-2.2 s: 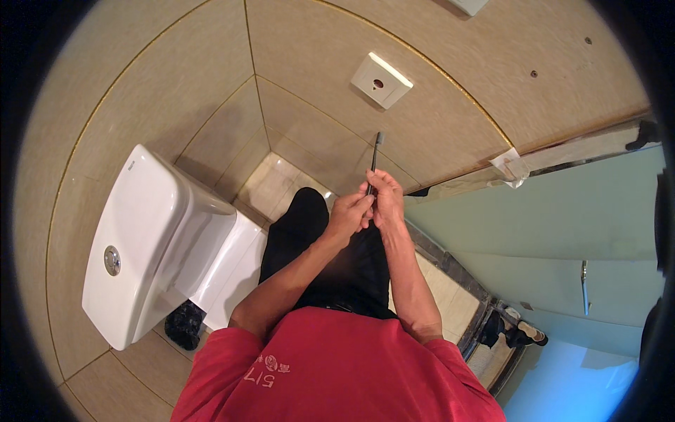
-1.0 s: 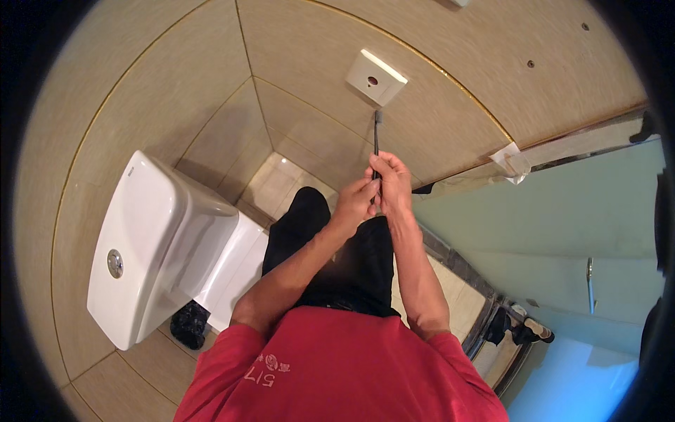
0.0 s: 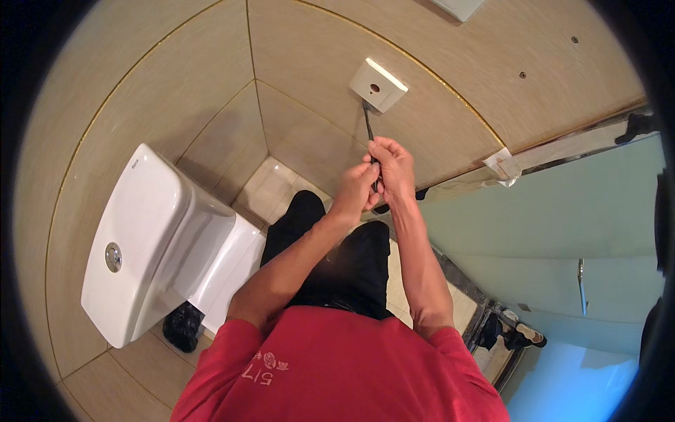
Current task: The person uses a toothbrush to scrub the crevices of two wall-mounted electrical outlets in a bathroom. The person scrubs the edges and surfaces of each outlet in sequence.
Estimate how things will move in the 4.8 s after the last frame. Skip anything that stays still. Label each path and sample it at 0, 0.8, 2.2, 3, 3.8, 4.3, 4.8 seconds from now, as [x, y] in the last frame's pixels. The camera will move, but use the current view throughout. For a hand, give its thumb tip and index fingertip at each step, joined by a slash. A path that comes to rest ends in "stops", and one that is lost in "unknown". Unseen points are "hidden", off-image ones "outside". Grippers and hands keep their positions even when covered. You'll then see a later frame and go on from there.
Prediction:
black toothbrush: [371, 138] [355, 127] [365, 102] [400, 88] [424, 54] [431, 58] [440, 66]
left hand: [376, 163]/[379, 179] [360, 150]/[364, 165] [361, 135]/[363, 149] [393, 124]/[399, 139] [426, 86]/[439, 104] [434, 90]/[443, 109] [442, 97]/[451, 117]
right hand: [372, 142]/[372, 141] [357, 131]/[359, 128] [360, 111]/[359, 108] [394, 98]/[390, 94] [424, 62]/[423, 59] [430, 67]/[429, 64] [438, 75]/[437, 71]

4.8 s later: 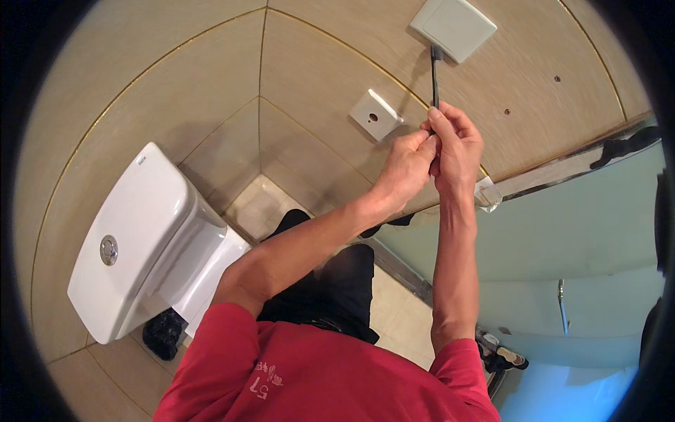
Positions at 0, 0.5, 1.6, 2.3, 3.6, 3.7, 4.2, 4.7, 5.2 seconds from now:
black toothbrush: [436, 101] [422, 90] [444, 118] [444, 96] [458, 89] [457, 89] [457, 81] [460, 75] [453, 44]
left hand: [434, 129]/[441, 148] [424, 121]/[432, 137] [430, 153]/[428, 138] [424, 122]/[426, 123] [437, 118]/[443, 126] [433, 119]/[438, 128] [441, 105]/[442, 115] [438, 99]/[434, 99] [424, 74]/[446, 44]
right hand: [433, 109]/[432, 105] [422, 99]/[421, 95] [446, 125]/[435, 118] [436, 105]/[433, 98] [451, 97]/[442, 88] [446, 98]/[438, 88] [526, 71]/[528, 60] [540, 68]/[535, 41] [534, 64]/[529, 45]

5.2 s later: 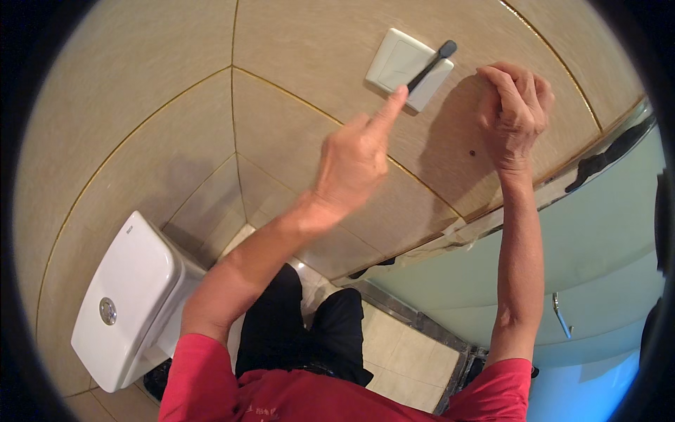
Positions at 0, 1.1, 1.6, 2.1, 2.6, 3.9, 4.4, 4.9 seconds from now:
black toothbrush: [407, 91] [386, 80] [404, 90] [401, 88] [366, 77] [359, 86] [356, 86] [354, 94]
left hand: [381, 128]/[400, 92] [362, 109]/[385, 75] [366, 111]/[391, 81] [376, 112]/[394, 83] [350, 103]/[358, 74] [346, 113]/[349, 85] [344, 108]/[347, 84] [344, 122]/[346, 97]
right hand: [496, 91]/[487, 73] [492, 81]/[485, 72] [493, 84]/[485, 73] [490, 82]/[478, 68] [468, 63]/[462, 53] [460, 64]/[452, 55] [451, 64]/[448, 57] [453, 62]/[449, 57]

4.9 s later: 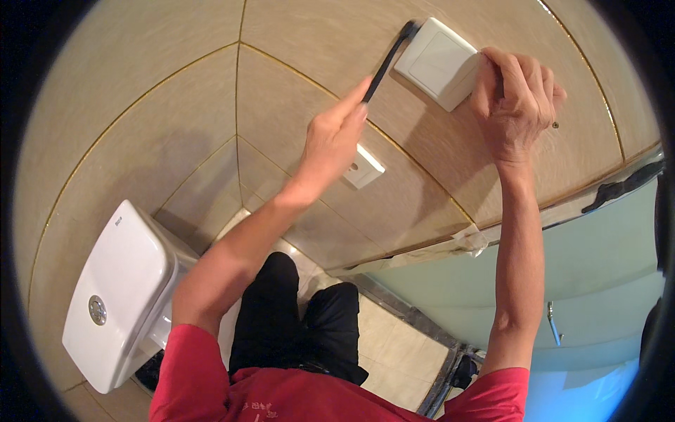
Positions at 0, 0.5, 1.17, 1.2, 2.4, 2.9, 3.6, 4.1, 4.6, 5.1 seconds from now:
black toothbrush: [376, 82] [367, 100] [374, 89] [377, 85] [356, 112] [354, 112] [370, 90] [361, 106] [353, 117] [384, 94]
left hand: [362, 111]/[366, 84] [358, 126]/[360, 98] [363, 118]/[365, 91] [368, 111]/[368, 84] [350, 135]/[353, 112] [349, 136]/[351, 112] [363, 117]/[366, 94] [354, 132]/[358, 110] [348, 141]/[351, 123] [384, 116]/[390, 128]

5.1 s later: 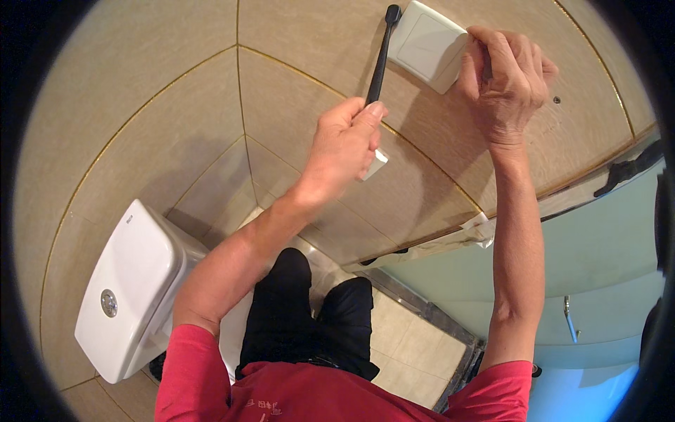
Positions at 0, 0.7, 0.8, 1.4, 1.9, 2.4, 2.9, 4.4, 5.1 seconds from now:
black toothbrush: [377, 82] [416, 71] [420, 72] [449, 68] [460, 60] [468, 73] [479, 94] [454, 90] [433, 132]
left hand: [377, 104]/[387, 117] [433, 97]/[436, 116] [437, 97]/[440, 117] [464, 108]/[466, 124] [457, 128]/[474, 131] [447, 144]/[462, 143] [462, 146]/[457, 151] [441, 164]/[449, 176] [429, 190]/[431, 202]
right hand: [474, 49]/[470, 34] [473, 45]/[471, 36] [473, 44]/[470, 37] [457, 51]/[469, 48] [453, 68]/[473, 60] [461, 84]/[476, 85] [471, 104]/[478, 107] [450, 99]/[447, 108] [432, 142]/[423, 152]

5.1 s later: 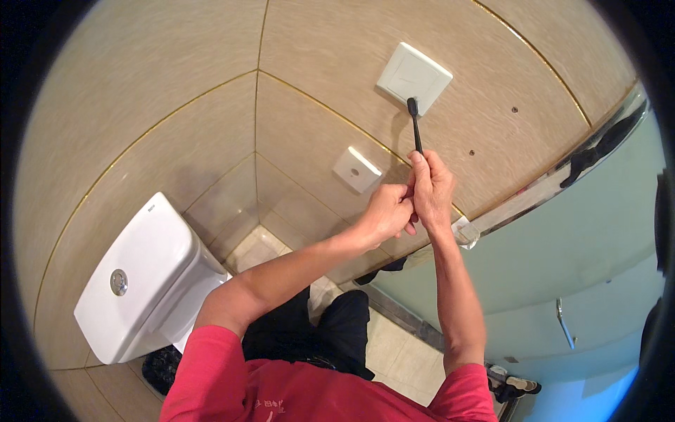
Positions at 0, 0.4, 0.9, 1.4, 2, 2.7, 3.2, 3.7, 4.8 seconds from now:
black toothbrush: [419, 148] [424, 127] [407, 141] [303, 229] [230, 277] [220, 270] [215, 262] [216, 255] [211, 247]
left hand: [416, 197]/[419, 208] [418, 175]/[424, 190] [398, 184]/[401, 197] [313, 261]/[316, 258] [250, 297]/[248, 293] [238, 295]/[243, 299] [235, 291]/[241, 291] [191, 250]/[185, 239] [192, 255]/[189, 238]
right hand: [417, 155]/[411, 165] [422, 135]/[415, 146] [407, 146]/[394, 153] [304, 234]/[300, 246] [232, 286]/[226, 276] [220, 275]/[211, 266] [219, 275]/[215, 255] [227, 266]/[220, 251] [216, 250]/[208, 240]

